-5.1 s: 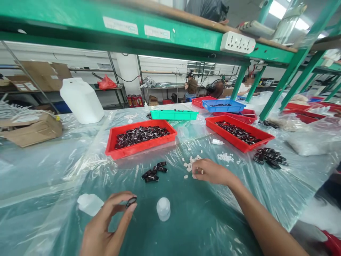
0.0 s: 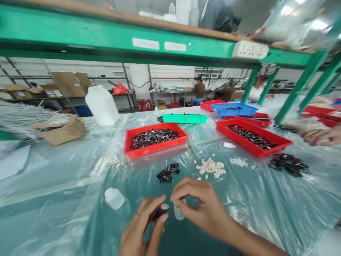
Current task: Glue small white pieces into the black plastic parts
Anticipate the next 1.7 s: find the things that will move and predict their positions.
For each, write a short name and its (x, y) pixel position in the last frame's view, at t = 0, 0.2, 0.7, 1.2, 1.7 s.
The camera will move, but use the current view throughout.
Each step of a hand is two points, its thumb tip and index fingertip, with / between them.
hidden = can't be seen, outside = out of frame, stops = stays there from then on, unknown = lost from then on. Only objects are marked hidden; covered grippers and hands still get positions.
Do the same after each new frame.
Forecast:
tiny translucent white piece: (174, 202) (172, 208) (171, 212) hidden hidden
left hand: (165, 216)/(169, 202) (165, 215)/(169, 206) (167, 218)/(172, 212) (167, 217)/(172, 210) (167, 218)/(172, 213)
right hand: (177, 203)/(171, 205) (180, 206)/(171, 209) (180, 208)/(170, 211) (180, 211)/(168, 211) (177, 213)/(168, 214)

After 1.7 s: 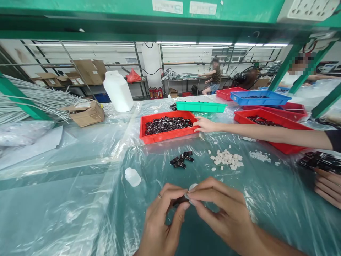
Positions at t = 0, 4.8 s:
red tray of black parts: (274, 129) (195, 126)
left hand: (184, 202)/(190, 199) (178, 196)/(182, 187)
right hand: (196, 199)/(188, 199) (221, 120)/(219, 121)

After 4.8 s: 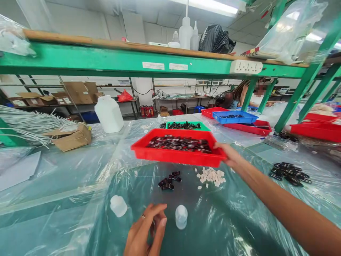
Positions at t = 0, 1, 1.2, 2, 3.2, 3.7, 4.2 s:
translucent glue squeeze bottle: (181, 217) (181, 217) (181, 217) (181, 215) (193, 208) (195, 212) (197, 211)
red tray of black parts: (180, 147) (148, 155) stops
black plastic part: hidden hidden (173, 185) (159, 205) (168, 215) (169, 216) (171, 218)
left hand: (163, 221)/(167, 210) (159, 208)/(163, 212) (162, 206)/(164, 206) (161, 207)/(163, 204) (167, 218)/(171, 211) stops
right hand: (201, 141)/(201, 142) (172, 192)/(172, 185) (167, 191)/(168, 186) (184, 226)/(179, 212) (196, 213)/(188, 203) (194, 231)/(188, 214) (201, 223)/(190, 202)

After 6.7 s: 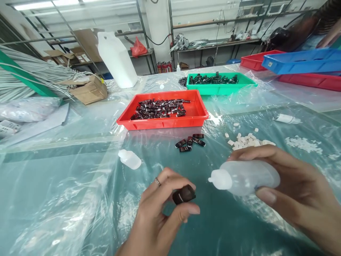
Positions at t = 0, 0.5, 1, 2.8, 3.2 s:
translucent glue squeeze bottle: (245, 178) (238, 188) (237, 188) (247, 198) hidden
black plastic part: (184, 195) (186, 193) (187, 193) (191, 195) (190, 193)
left hand: (197, 203)/(197, 195) (184, 197)/(197, 190) (182, 193)/(196, 187) (187, 194)/(199, 188) (190, 194)/(199, 186)
right hand: (243, 183)/(240, 165) (236, 198)/(233, 174) (214, 206)/(218, 169) (234, 204)/(239, 188) unknown

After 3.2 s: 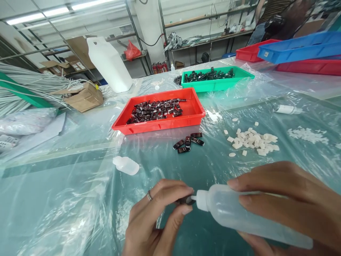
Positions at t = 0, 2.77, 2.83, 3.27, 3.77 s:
translucent glue squeeze bottle: hidden (256, 168) (248, 152) (236, 174) (228, 189)
black plastic part: (186, 201) (184, 195) (184, 194) (181, 189) (177, 183)
left hand: (186, 202)/(194, 193) (183, 200)/(185, 190) unknown

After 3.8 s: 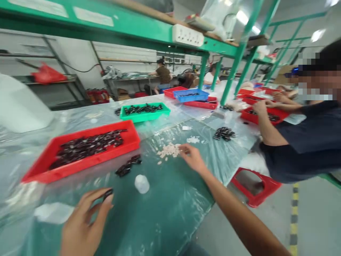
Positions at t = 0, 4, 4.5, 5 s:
tiny translucent white piece: hidden hidden (180, 140) (112, 191)
right hand: (171, 155)/(171, 150) (187, 143)/(188, 139) (176, 142)/(177, 140) (112, 193)/(110, 196)

